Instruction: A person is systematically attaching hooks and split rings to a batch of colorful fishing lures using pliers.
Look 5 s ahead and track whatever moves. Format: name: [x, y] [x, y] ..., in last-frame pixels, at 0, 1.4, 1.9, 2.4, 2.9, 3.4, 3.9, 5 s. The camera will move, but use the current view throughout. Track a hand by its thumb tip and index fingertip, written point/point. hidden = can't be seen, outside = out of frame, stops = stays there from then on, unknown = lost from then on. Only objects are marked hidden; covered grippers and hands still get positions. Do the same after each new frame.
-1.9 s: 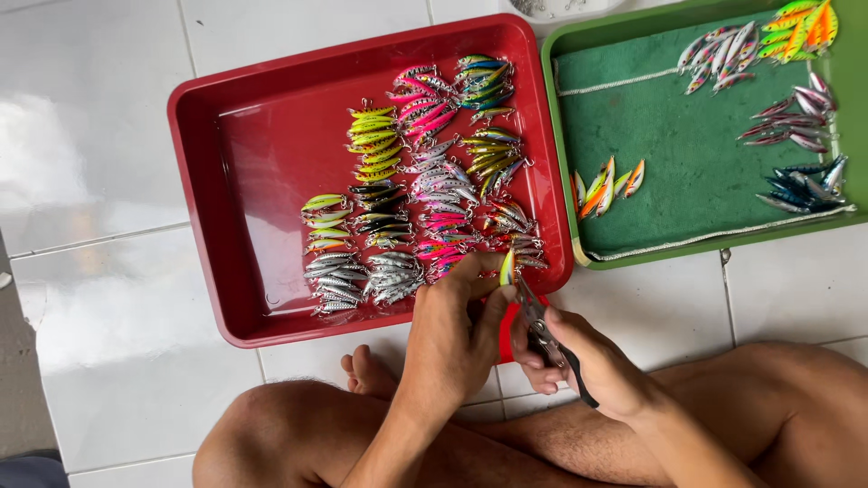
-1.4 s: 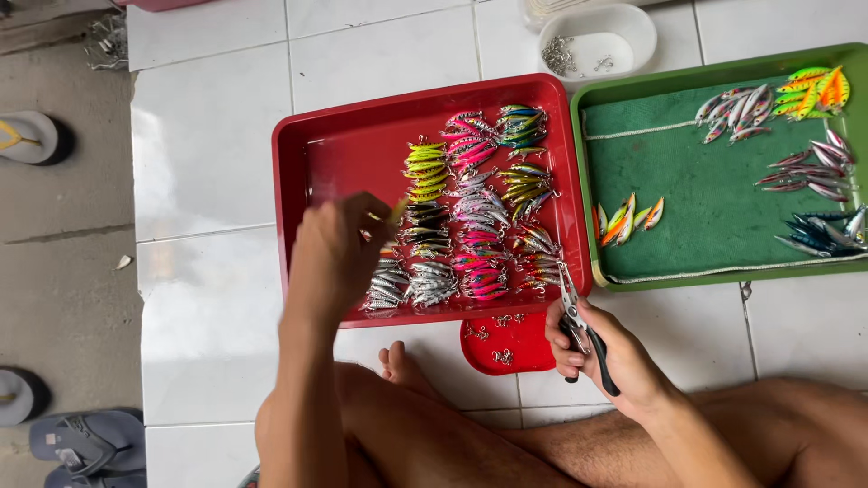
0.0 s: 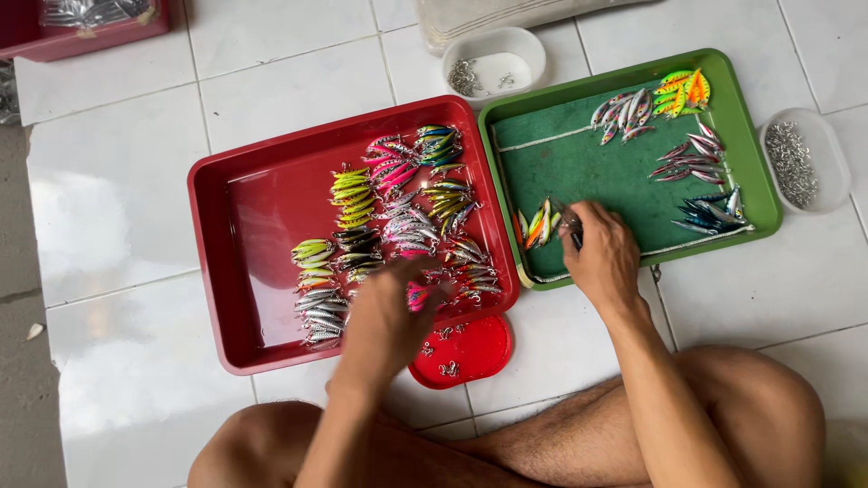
metal pliers with black handles: [574, 228] [495, 368] [502, 362] [509, 351] [531, 344] [542, 338] [531, 339] [552, 341]
yellow, white and orange lure: hidden [452, 263] [455, 272] [441, 291] hidden hidden hidden hidden
left hand: [440, 287]/[439, 267] [431, 272]/[428, 259] [434, 280]/[434, 260] [413, 284]/[415, 281] [442, 325]/[463, 332] [456, 331]/[469, 312] [450, 322]/[456, 295] [464, 320]/[478, 324]
right hand: [566, 232]/[568, 216] [497, 384]/[501, 363] [494, 375]/[494, 353] [499, 357]/[497, 338] [514, 367]/[506, 342] [524, 361]/[517, 335] [513, 359]/[509, 335] [528, 362]/[520, 344]

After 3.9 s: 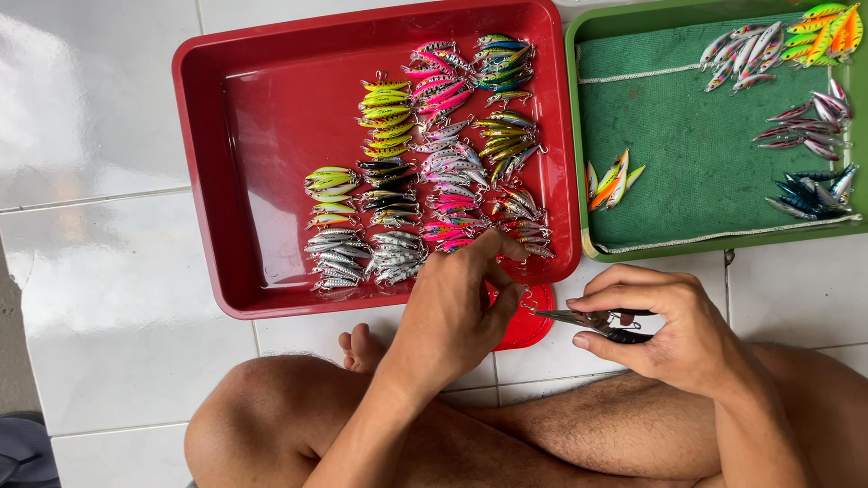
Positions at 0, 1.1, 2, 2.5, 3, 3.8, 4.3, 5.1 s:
metal pliers with black handles: [601, 321] [629, 328] [621, 327] [595, 321] [584, 319] [589, 316] [574, 287] [579, 271]
yellow, white and orange lure: hidden hidden [490, 285] [487, 276] [494, 271] [486, 258] hidden hidden
small hook with split ring: [526, 305] [551, 311] [556, 304] [556, 287] [556, 282] hidden hidden [479, 231]
left hand: [508, 290]/[520, 259] [539, 295]/[556, 302] [553, 305]/[555, 310] [552, 287]/[555, 281] [553, 272]/[556, 273] [536, 249]/[541, 241] [508, 239]/[505, 231] [482, 237]/[478, 228]
right hand: [575, 340]/[573, 312] [596, 348]/[585, 325] [598, 345]/[583, 328] [595, 336]/[574, 330] [588, 331]/[564, 330] [600, 332]/[572, 304] [554, 302]/[571, 278] [552, 279]/[569, 265]

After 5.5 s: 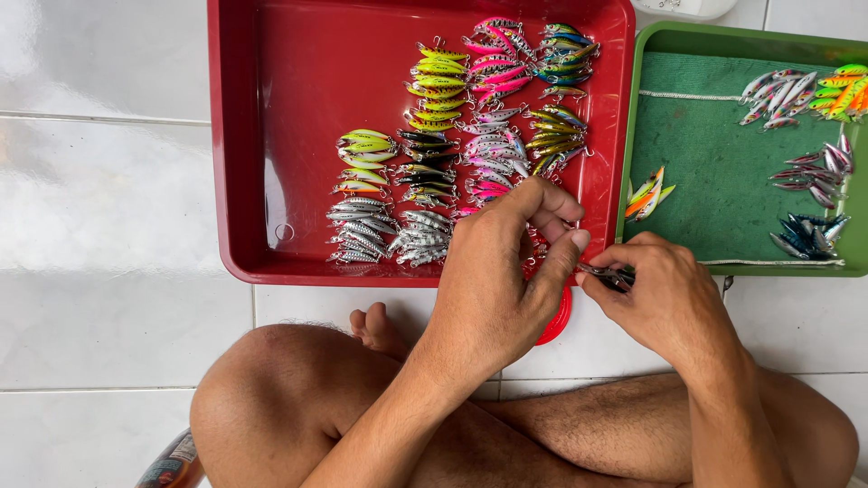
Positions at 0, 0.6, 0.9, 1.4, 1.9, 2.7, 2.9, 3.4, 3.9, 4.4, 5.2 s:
metal pliers with black handles: [612, 277] [610, 279] [593, 275] [601, 277] [735, 365] [665, 305] [642, 309] [688, 303] [688, 311] [634, 326] [643, 340]
small hook with split ring: [575, 226] [575, 228] [572, 228] [570, 229] [618, 328] [597, 309] [594, 306] [630, 284] [642, 285] [626, 288] [639, 285]
left hand: [578, 233]/[576, 223] [579, 237]/[577, 227] [578, 239]/[579, 225] [575, 242]/[575, 228] [608, 306]/[628, 283] [587, 292]/[593, 239] [592, 293]/[593, 237] [609, 295]/[614, 245] [648, 291]/[620, 236] [634, 274]/[635, 263] [638, 278]/[644, 279]
right hand: [583, 277]/[590, 269] [582, 287]/[598, 270] [572, 276]/[587, 271] [572, 283]/[580, 279] [696, 369]/[700, 345] [628, 322]/[643, 283] [596, 309]/[618, 287] [639, 287]/[674, 283] [643, 296]/[680, 294] [651, 344]/[605, 312] [660, 339]/[604, 343]

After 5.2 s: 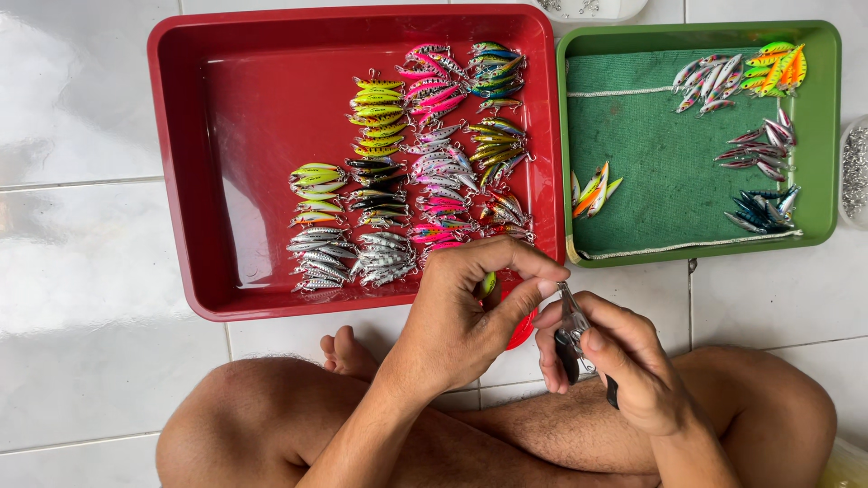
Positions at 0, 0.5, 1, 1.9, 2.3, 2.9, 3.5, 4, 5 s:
metal pliers with black handles: [575, 336] [577, 340] [580, 343] [586, 334] [582, 339] [576, 339] [575, 339] [577, 324] [616, 274]
yellow, white and orange lure: [487, 285] [492, 284] [496, 285] [500, 282] [496, 281] [491, 277] [492, 276] [491, 255] [543, 295]
small hook with split ring: [562, 283] [566, 288] [569, 290] [570, 287] [568, 286] [571, 288] [571, 286] [568, 266] [634, 206]
left hand: [554, 278]/[562, 277] [555, 280]/[563, 280] [558, 284]/[568, 284] [561, 281]/[570, 279] [558, 280]/[567, 275] [562, 285]/[564, 266] [563, 282]/[564, 258] [508, 269]/[519, 207] [553, 302]/[549, 284]
right hand: [584, 334]/[546, 343] [591, 334]/[548, 342] [598, 335]/[545, 353] [597, 334]/[553, 331] [590, 333]/[550, 338] [592, 336]/[545, 346] [591, 336]/[544, 343] [590, 319]/[548, 331] [639, 263]/[596, 265]

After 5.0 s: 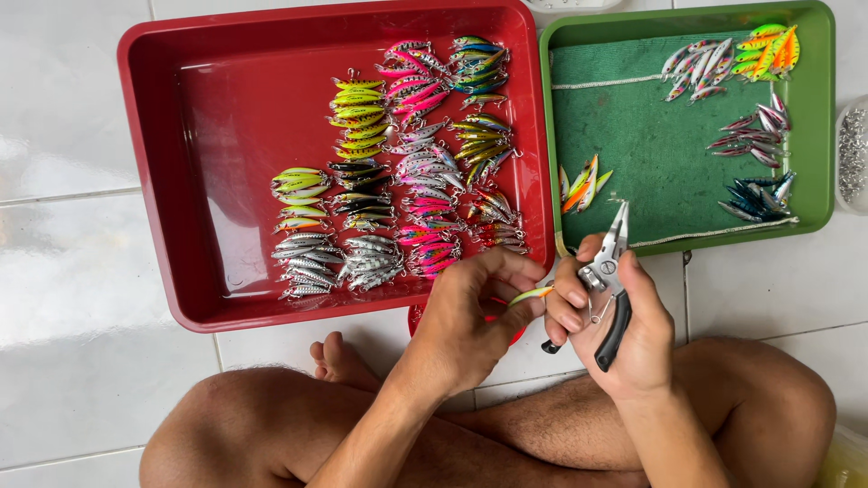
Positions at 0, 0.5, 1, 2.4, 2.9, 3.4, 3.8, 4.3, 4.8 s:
metal pliers with black handles: [604, 271] [547, 301] [544, 304] [541, 323] [534, 286] [537, 355] [495, 345] [528, 346] [570, 361]
yellow, white and orange lure: [530, 294] [502, 267] [503, 269] hidden hidden [467, 246] [473, 250] [476, 270] [492, 302]
small hook with split ring: [620, 201] [527, 249] [527, 251] hidden hidden hidden hidden hidden hidden
left hand: [541, 301]/[537, 282] [513, 272]/[520, 257] [509, 272]/[521, 263] [500, 286]/[515, 256] [502, 286]/[514, 267] [457, 256]/[474, 244] [467, 262]/[474, 228] [468, 285]/[486, 237] [520, 334]/[539, 269]
right hand: [626, 259]/[584, 262] [548, 292]/[523, 308] [546, 294]/[517, 308] [540, 291]/[528, 331] [542, 294]/[530, 336] [521, 367]/[530, 345] [503, 358]/[506, 341] [503, 361]/[492, 354] [579, 359]/[534, 375]

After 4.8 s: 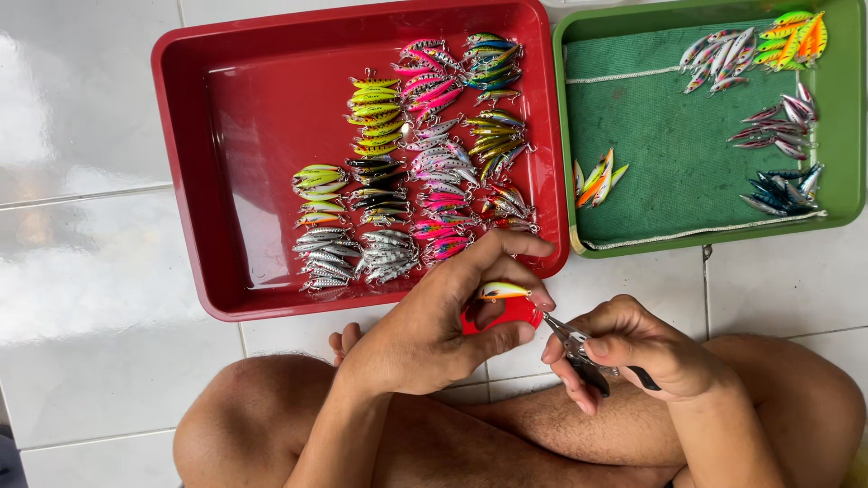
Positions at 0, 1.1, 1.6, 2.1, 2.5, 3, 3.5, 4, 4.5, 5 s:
metal pliers with black handles: [582, 351] [583, 349] [585, 356] [587, 356] [587, 353] [591, 347] [595, 349] [597, 346] stops
small hook with split ring: hidden [539, 285] [535, 288] [531, 286] [535, 277] [538, 271] [533, 273] [525, 277] [527, 268] [534, 269]
small hook with split ring: [540, 312] [541, 312] [547, 322] [550, 321] [551, 316] [555, 313] [558, 322] [559, 318] [562, 312] [567, 311]
left hand: [531, 323]/[549, 259] [549, 318]/[566, 286] [547, 313]/[565, 277] [549, 315]/[561, 272] [550, 304]/[564, 272] [546, 312]/[563, 272] [549, 308]/[564, 276] [546, 301]/[552, 272] [545, 297]/[559, 275] [549, 312]/[563, 277]
right hand: [590, 349]/[546, 365] [596, 347]/[550, 369] [598, 354]/[549, 372] [600, 354]/[548, 372] [599, 351]/[548, 367] [606, 349]/[555, 364] [611, 358]/[557, 359] [609, 356]/[558, 353] stops

